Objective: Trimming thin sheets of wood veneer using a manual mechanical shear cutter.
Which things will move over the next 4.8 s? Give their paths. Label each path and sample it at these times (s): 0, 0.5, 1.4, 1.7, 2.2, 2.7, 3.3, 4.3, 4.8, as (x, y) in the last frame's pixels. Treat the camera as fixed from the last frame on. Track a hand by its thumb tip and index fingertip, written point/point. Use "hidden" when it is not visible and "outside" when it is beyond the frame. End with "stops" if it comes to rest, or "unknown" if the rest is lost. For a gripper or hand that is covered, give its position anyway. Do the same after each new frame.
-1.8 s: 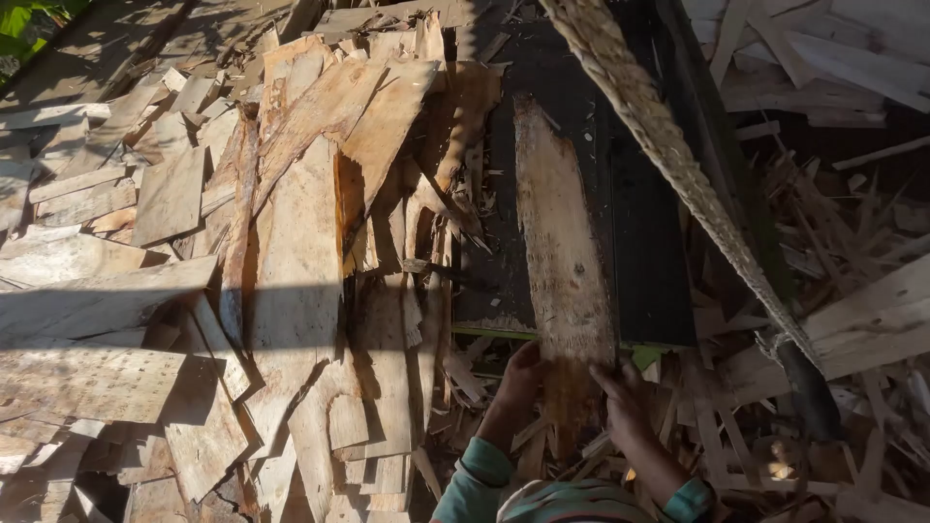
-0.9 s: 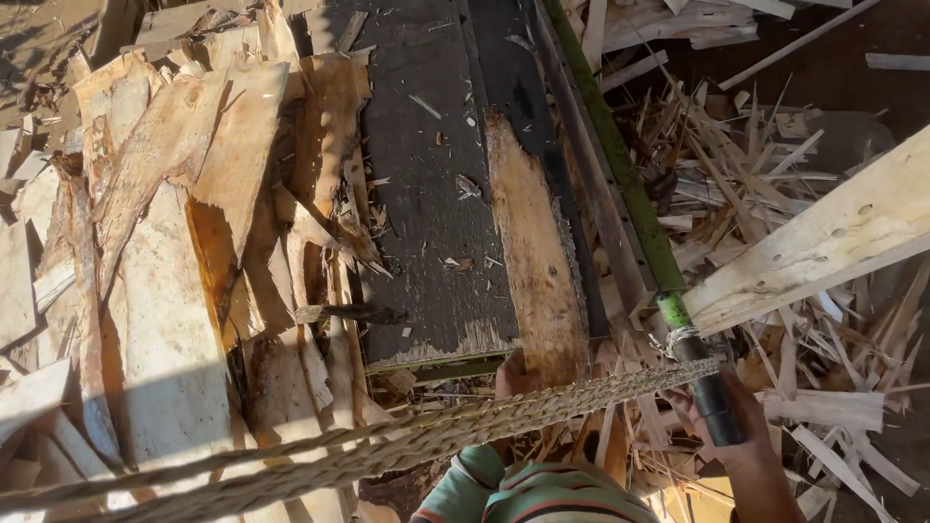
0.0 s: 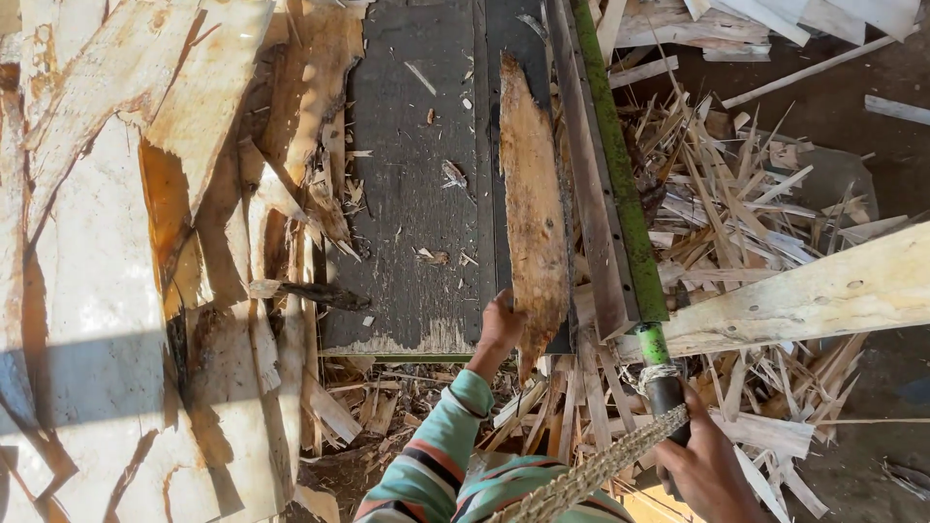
narrow brown-spotted veneer strip: (532, 211) (535, 198) (533, 187) (521, 216) (484, 245) (476, 243) (407, 216) (418, 216) (473, 250)
green shear blade lever with black handle: (628, 218) (611, 201) (627, 224) (631, 219) (620, 228) (621, 231) (616, 225) (584, 231) (630, 231)
left hand: (523, 310)/(519, 294) (530, 296)/(519, 279) (515, 284)/(503, 268) (475, 328)/(474, 306) (387, 298)/(365, 287) (439, 301)/(452, 301) (325, 256)/(309, 261) (375, 234)/(357, 246) (427, 203)/(418, 195)
right hand: (648, 431)/(672, 382) (642, 428)/(665, 375) (624, 427)/(642, 390) (633, 430)/(649, 387) (645, 433)/(667, 388) (636, 434)/(661, 389) (636, 435)/(662, 384) (602, 422)/(617, 395) (627, 426)/(647, 398)

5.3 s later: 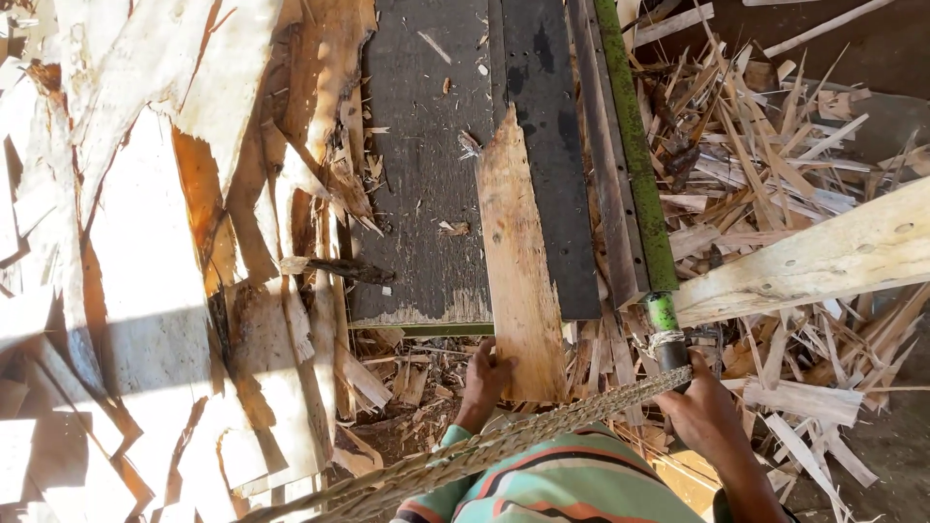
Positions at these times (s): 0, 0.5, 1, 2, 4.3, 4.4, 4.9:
narrow brown-spotted veneer strip: (519, 261) (569, 197) (564, 174) (471, 276) (120, 402) outside hidden
left hand: (515, 355)/(505, 339) (561, 278)/(547, 260) (562, 254)/(537, 220) (386, 327)/(398, 300) (224, 456)/(211, 436) (32, 459)/(5, 459) (228, 459)/(173, 462)
right hand: (662, 391)/(686, 363) (662, 391)/(688, 350) (676, 389)/(697, 344) (654, 388)/(676, 360) (485, 403)/(488, 389) (468, 392)/(471, 380) (367, 412)/(374, 394)

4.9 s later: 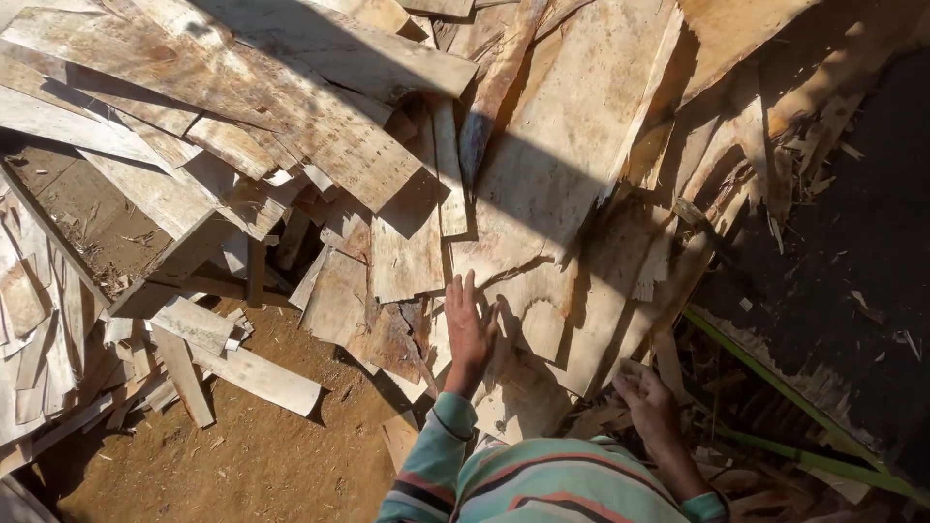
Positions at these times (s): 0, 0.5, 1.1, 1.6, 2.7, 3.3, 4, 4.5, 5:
wide pale veneer sheet: (567, 138) (567, 138) (567, 138) (558, 137) (586, 106) (640, 129) (765, 183) (756, 265) (810, 302)
ragged tapered brown veneer piece: outside outside outside outside outside outside outside outside (866, 32)
left hand: (501, 303)/(473, 268) (516, 310)/(499, 277) (493, 300)/(479, 267) (486, 273)/(463, 243) (496, 257)/(501, 237) (522, 276)/(503, 236) (528, 275)/(519, 247) (595, 217)/(584, 170) (722, 166)/(714, 179)
right hand: (617, 375)/(622, 364) (589, 343)/(606, 326) (570, 249)/(592, 235) (554, 223)/(578, 214) (573, 204)/(594, 199) (655, 205)/(671, 198) (788, 251)/(813, 247) (780, 344)/(808, 337) (837, 380)/(869, 382)

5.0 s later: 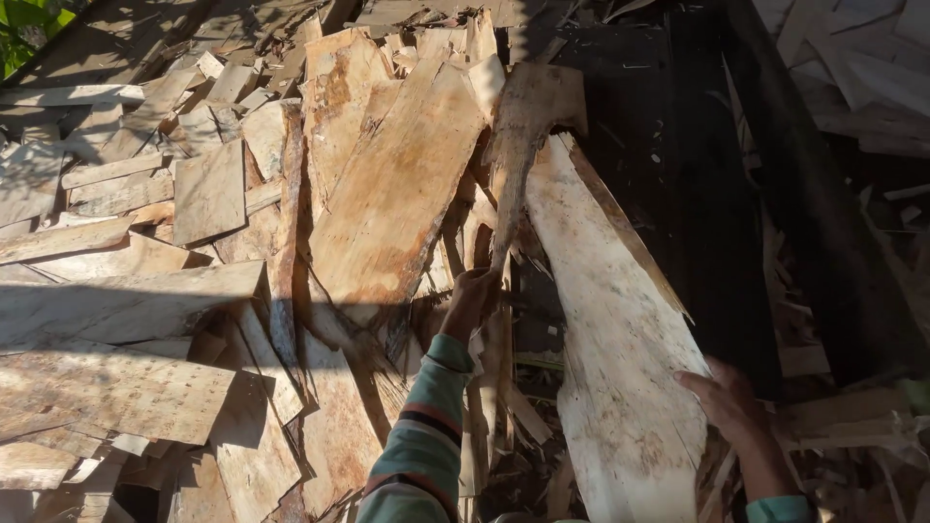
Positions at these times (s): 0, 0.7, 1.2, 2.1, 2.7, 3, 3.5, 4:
green shear blade lever with black handle: (806, 203) (806, 203) (806, 203) (806, 203) (806, 203) (806, 203) (806, 203) outside
wide pale veneer sheet: (618, 327) (601, 336) (575, 316) (639, 276) (665, 257) (687, 242) (669, 281) (701, 316)
ragged tapered brown veneer piece: (520, 138) (448, 155) (485, 155) (456, 117) (507, 164) stops
left hand: (494, 271)/(497, 282) (415, 291)/(417, 279) (507, 308)/(498, 281) (532, 271)/(522, 259) (664, 424)/(641, 409) (688, 405)/(708, 402) (638, 394)/(653, 404) (710, 464)/(706, 463)
right hand: (676, 372)/(695, 354) (646, 372)/(651, 360) (634, 357)/(643, 345) (701, 390)/(699, 376) (707, 383)/(705, 376) (719, 376)/(730, 350) (739, 464)/(744, 460) outside/(896, 486)

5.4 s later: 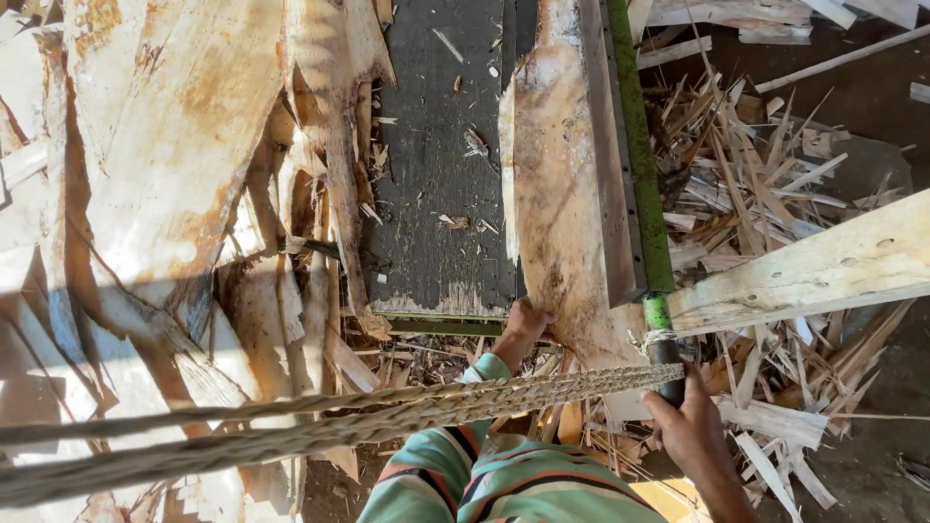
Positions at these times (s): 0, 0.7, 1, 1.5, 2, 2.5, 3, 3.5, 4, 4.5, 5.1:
green shear blade lever with black handle: (647, 196) (645, 188) (643, 180) (621, 209) (668, 205) (658, 207) (658, 207) (658, 207) (658, 207) (658, 207) (638, 207)
wide pale veneer sheet: (559, 189) (563, 176) (561, 178) (558, 179) (528, 194) (532, 205) (516, 200) (511, 186) (504, 167) (535, 193) (522, 195)
pale wedge-shaped veneer offcut: hidden hidden hidden hidden (589, 348) (581, 356) (685, 314) (803, 212) (269, 243) stops
left hand: (557, 313)/(550, 306) (557, 283)/(548, 274) (559, 283)/(546, 280) (555, 283)/(542, 279) (521, 317)/(503, 311) (524, 323)/(514, 320) (503, 329)/(476, 317) (528, 361)/(492, 332) (534, 347)/(520, 316) (503, 313)/(514, 286) (499, 360)/(496, 329)
right hand: (640, 391)/(664, 363) (660, 389)/(683, 358) (663, 385)/(685, 353) (618, 391)/(636, 369) (677, 387)/(665, 368) (577, 395)/(581, 398) (699, 412)/(706, 393) (858, 290)/(871, 281) (639, 257)/(625, 206) (701, 370)/(690, 354) (642, 407)/(652, 359)

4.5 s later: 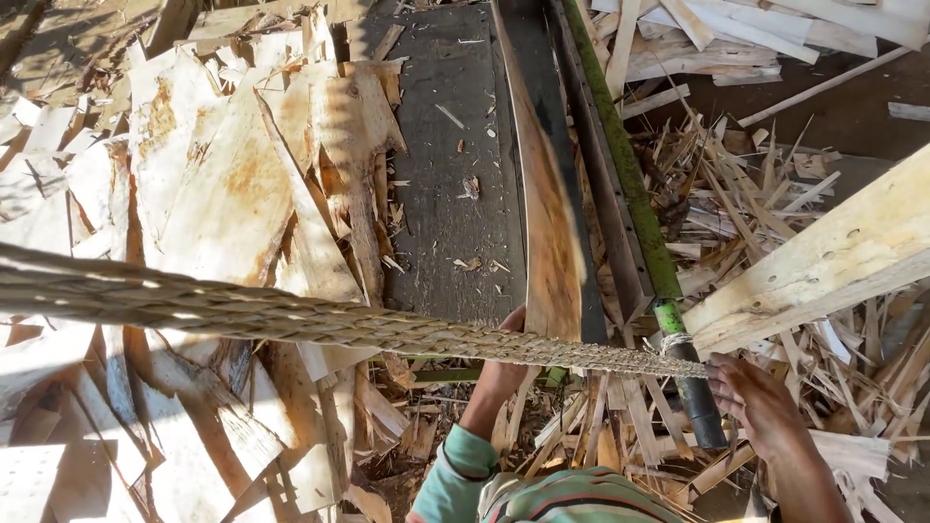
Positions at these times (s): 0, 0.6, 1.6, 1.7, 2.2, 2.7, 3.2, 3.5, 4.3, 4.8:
green shear blade lever with black handle: (639, 203) (639, 211) (649, 207) (648, 209) (644, 207) (646, 211) (637, 223) (640, 223) (624, 236) (642, 220)
wide pale veneer sheet: (549, 218) (538, 225) (559, 233) (559, 232) (570, 225) (578, 221) (579, 227) (580, 222) (569, 226) (573, 207)
left hand: (531, 326)/(539, 304) (531, 381)/(525, 351) (558, 408)/(560, 400) (559, 406)/(560, 395) (568, 392)/(558, 366) (574, 373)/(559, 341) (583, 361)/(565, 330) (583, 351)/(570, 326) (579, 330)/(563, 303) (586, 277)/(568, 272)
right hand: (728, 370)/(716, 358) (673, 402)/(678, 360) (674, 397)/(679, 369) (673, 396)/(678, 370) (675, 395)/(683, 375) (682, 399)/(689, 368) (667, 403)/(679, 372) (666, 400)/(681, 376) (661, 401)/(677, 374) (673, 396)/(686, 374)

